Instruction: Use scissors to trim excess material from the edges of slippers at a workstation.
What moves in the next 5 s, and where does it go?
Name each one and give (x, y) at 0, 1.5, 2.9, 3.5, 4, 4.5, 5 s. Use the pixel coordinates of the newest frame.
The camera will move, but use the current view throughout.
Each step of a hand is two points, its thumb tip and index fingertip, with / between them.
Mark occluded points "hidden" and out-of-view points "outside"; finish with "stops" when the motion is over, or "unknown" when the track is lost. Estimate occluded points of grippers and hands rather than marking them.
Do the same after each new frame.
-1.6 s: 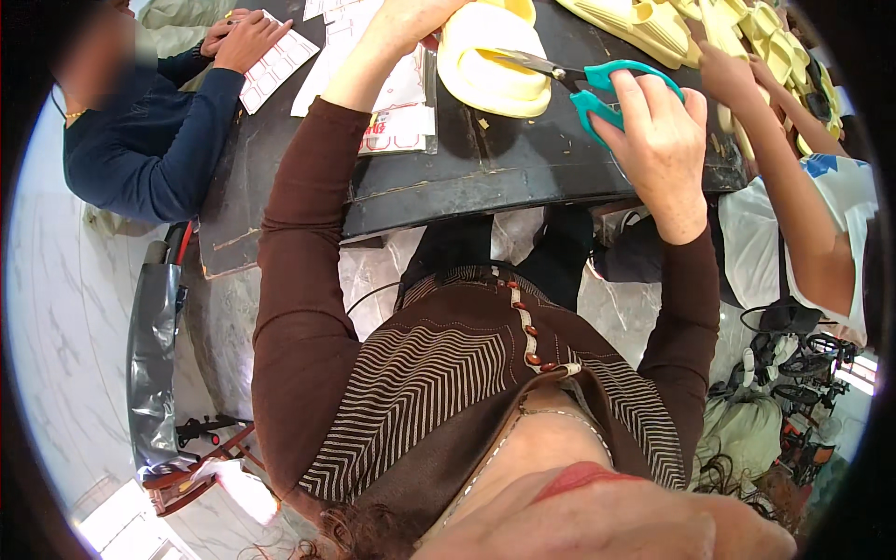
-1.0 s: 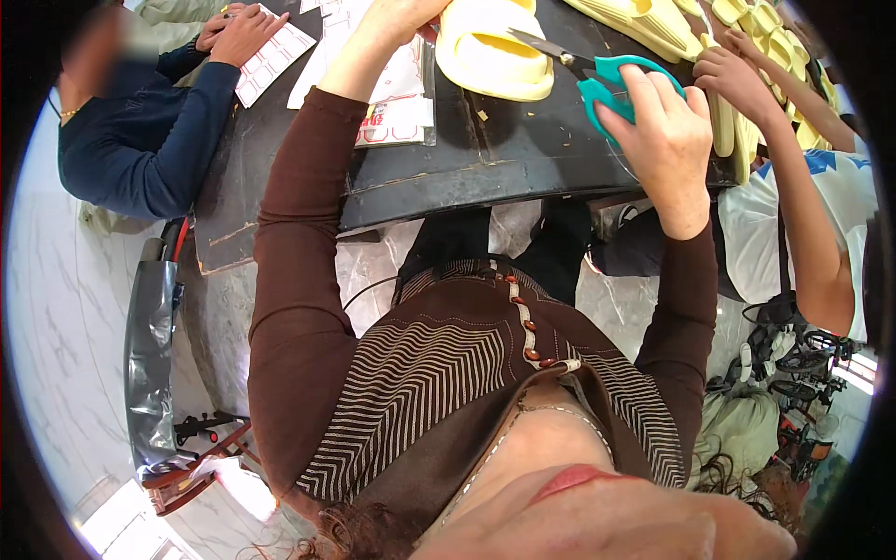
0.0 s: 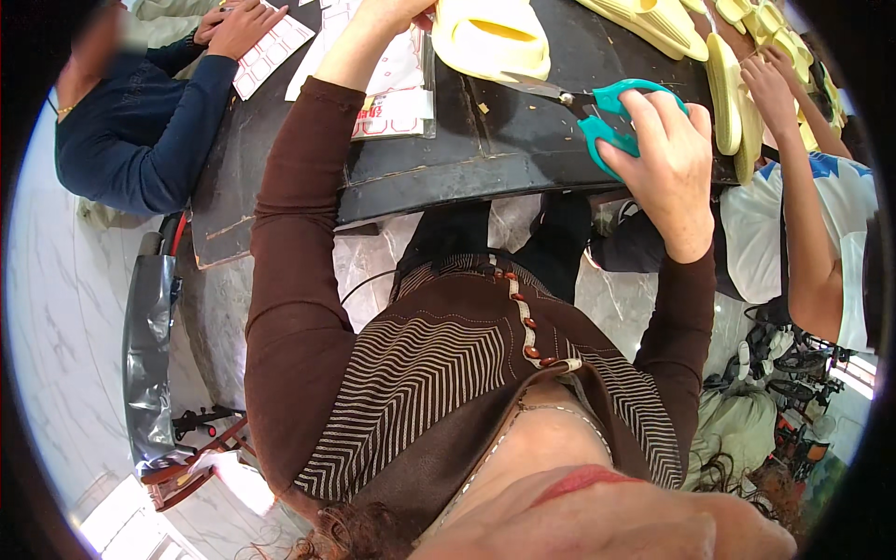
teal-handled scissors: (582, 104) (575, 103) (564, 101) (562, 101) (586, 78) stops
nested pair of yellow slippers: (490, 25) (485, 27) (484, 29) (471, 24) outside hidden hidden
nested pair of yellow slippers: (647, 20) (647, 20) (647, 20) (647, 20) (647, 20) (647, 20) (630, 11)
right hand: (614, 139)/(623, 97) (604, 139)/(617, 100) (589, 135)/(605, 102) (588, 133)/(608, 106) (591, 102)/(605, 88) stops

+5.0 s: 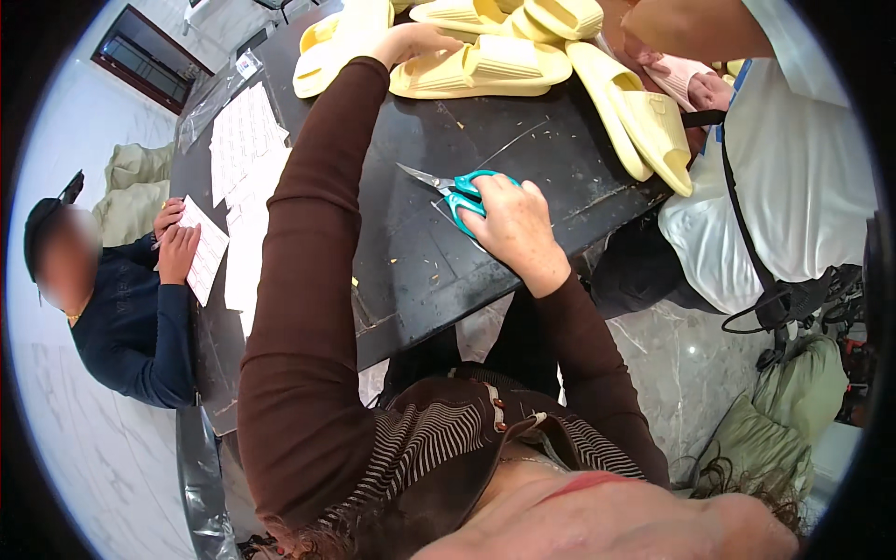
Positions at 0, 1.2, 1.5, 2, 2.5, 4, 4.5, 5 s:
teal-handled scissors: (451, 189) (445, 202) (455, 225) (421, 197) (413, 201) (406, 200) (409, 194) (410, 193)
nested pair of yellow slippers: (479, 69) (389, 121) (304, 210) (331, 290) (339, 295) (336, 304) stops
left hand: (462, 46)/(448, 43) (380, 73)/(381, 84) (282, 162)/(297, 164) (306, 234)/(330, 229) (318, 245)/(333, 227) (307, 239)/(332, 235) stops
right hand: (465, 210)/(474, 187) (463, 219)/(466, 196) (475, 238)/(473, 212) (460, 215)/(444, 179) (452, 215)/(433, 187) (447, 213)/(429, 187) (456, 207)/(433, 180) (457, 205)/(435, 179)

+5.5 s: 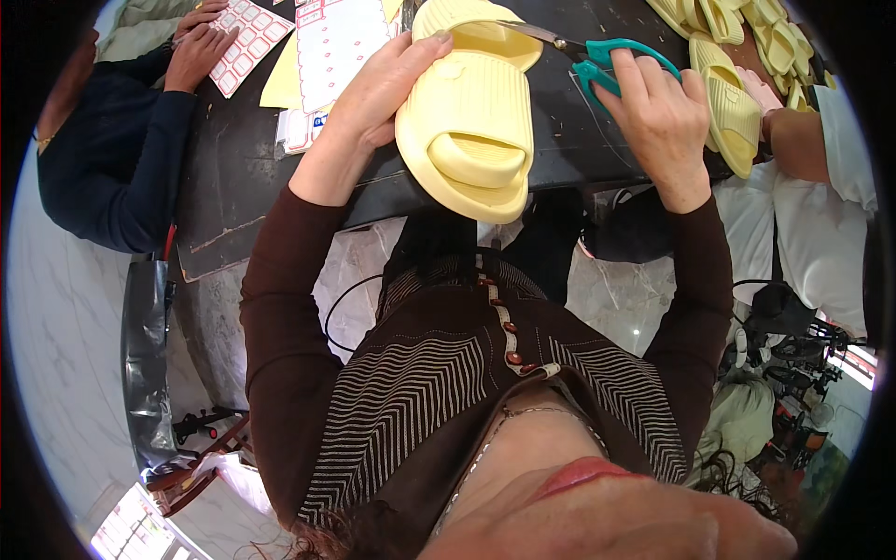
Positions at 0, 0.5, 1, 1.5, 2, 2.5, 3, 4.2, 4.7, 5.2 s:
teal-handled scissors: (575, 50) (575, 51) (601, 47) (618, 67) (627, 59) (599, 81) (598, 85) (590, 87) (596, 86) (636, 94)
nested pair of yellow slippers: (468, 106) (464, 105) (462, 100) (462, 51) (470, 44) (464, 64) outside outside outside hidden
nested pair of yellow slippers: outside outside outside outside outside outside outside outside outside (533, 2)
left hand: (446, 41)/(449, 47) (445, 39)/(448, 46) (441, 37)/(446, 31) (437, 49)/outside (450, 63)/outside (426, 33)/(437, 25) outside outside outside (496, 28)/(526, 16)
right hand: (608, 83)/(618, 53) (601, 81)/(616, 52) (616, 79)/(633, 54) (623, 96)/(644, 74) (625, 88)/(647, 68) (604, 100)/(618, 90) (599, 108)/(616, 98) (600, 114)/(615, 102) (605, 112)/(621, 99) (625, 107)/(628, 98)

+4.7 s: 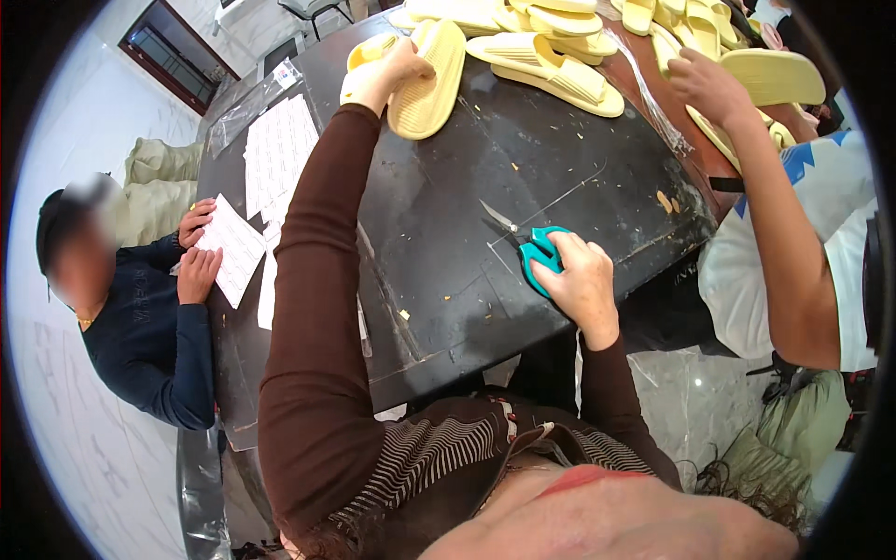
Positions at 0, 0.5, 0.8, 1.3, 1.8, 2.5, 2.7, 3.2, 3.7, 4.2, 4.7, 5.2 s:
teal-handled scissors: (524, 238) (563, 227) (555, 220) (545, 229) (543, 212) (571, 249) (574, 252) (559, 252) (557, 247) (559, 246) (573, 238) (566, 234)
nested pair of yellow slippers: (427, 78) (413, 212) (437, 268) (434, 264) (476, 288) (464, 319) (469, 321) (474, 320) (475, 322) (469, 322) (477, 311) (482, 307)
left hand: (428, 71)/(412, 54) (410, 233)/(427, 214) (461, 311)/(474, 294) (407, 229)/(404, 215) (448, 247)/(443, 219) (443, 252)/(431, 217) (449, 252)/(434, 217) (442, 258)/(418, 216) (442, 263)/(421, 218) (441, 256)/(429, 219) (439, 237)/(444, 219) (446, 236)/(445, 214)
right hand: (539, 260)/(550, 240) (556, 247)/(558, 233) (550, 239)/(553, 228) (539, 249)/(546, 235) (524, 237)/(527, 225) (583, 277)/(605, 249) (587, 281)/(607, 256) (579, 279)/(597, 265) (586, 276)/(598, 249) (587, 276)/(599, 246) (597, 267)/(612, 237) (591, 260)/(607, 247)

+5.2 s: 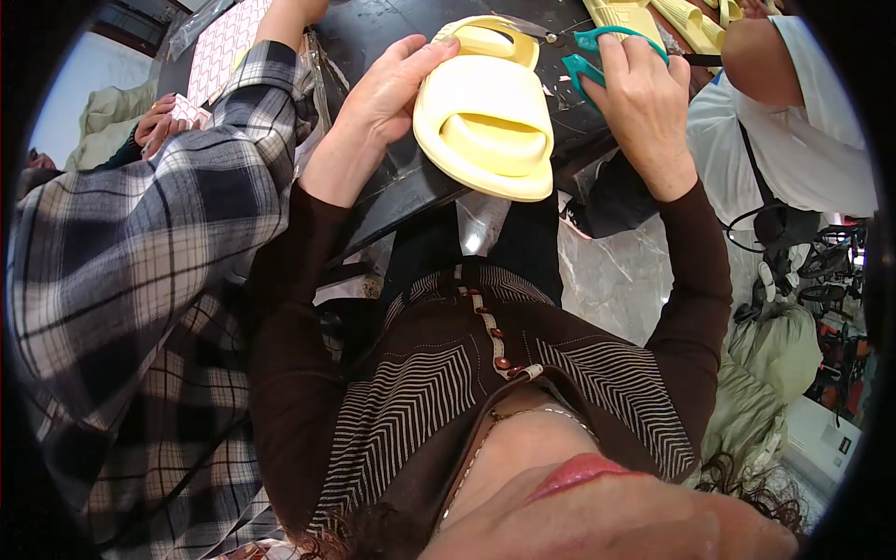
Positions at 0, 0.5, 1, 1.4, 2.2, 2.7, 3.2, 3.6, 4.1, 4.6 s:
teal-handled scissors: (566, 43) (567, 40) (569, 45) (571, 46) (580, 64) (573, 69) (571, 72) (575, 75) (599, 80) (590, 80)
nested pair of yellow slippers: (484, 108) (487, 104) (485, 108) (486, 112) (479, 124) (475, 131) (474, 131) (475, 131) (464, 68) (476, 51)
right hand: (589, 73)/(606, 50) (594, 72)/(608, 43) (595, 77)/(608, 44) (594, 78)/(610, 50) (604, 97)/(619, 67) (598, 104)/(612, 73) (596, 106)/(609, 76) (601, 108)/(613, 80) (606, 100)/(619, 82) (587, 101)/(601, 86)

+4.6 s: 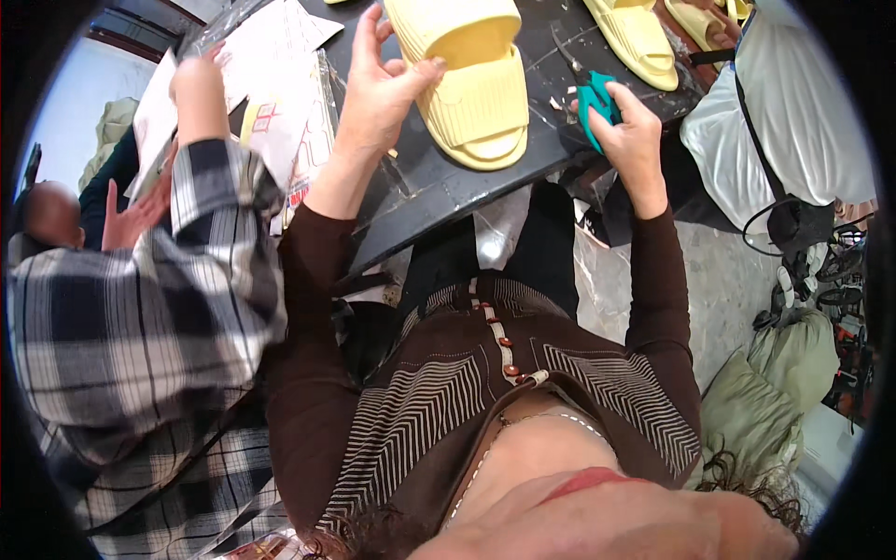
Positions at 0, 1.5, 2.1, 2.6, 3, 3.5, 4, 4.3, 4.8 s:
teal-handled scissors: (584, 83) (568, 136) (565, 115) (567, 117) (566, 123) (580, 126) (572, 117) stops
nested pair of yellow slippers: (465, 63) (439, 44) (435, 49) (429, 49) (421, 49) stops
left hand: (431, 62)/(387, 9) (407, 64)/(423, 48) (409, 72)/(418, 52) (405, 72)/(415, 50) (400, 71)/(407, 49) (402, 72)/(411, 50) (401, 77)/(410, 53) (399, 77)/(407, 54) (395, 72)/(404, 51)
right hand: (582, 104)/(596, 88) (543, 159)/(570, 141) (553, 145)/(581, 125) (559, 149)/(581, 125) (562, 152)/(585, 130) (567, 153)/(595, 134) (571, 149)/(596, 124) (572, 151)/(591, 123) (572, 153)/(585, 132)

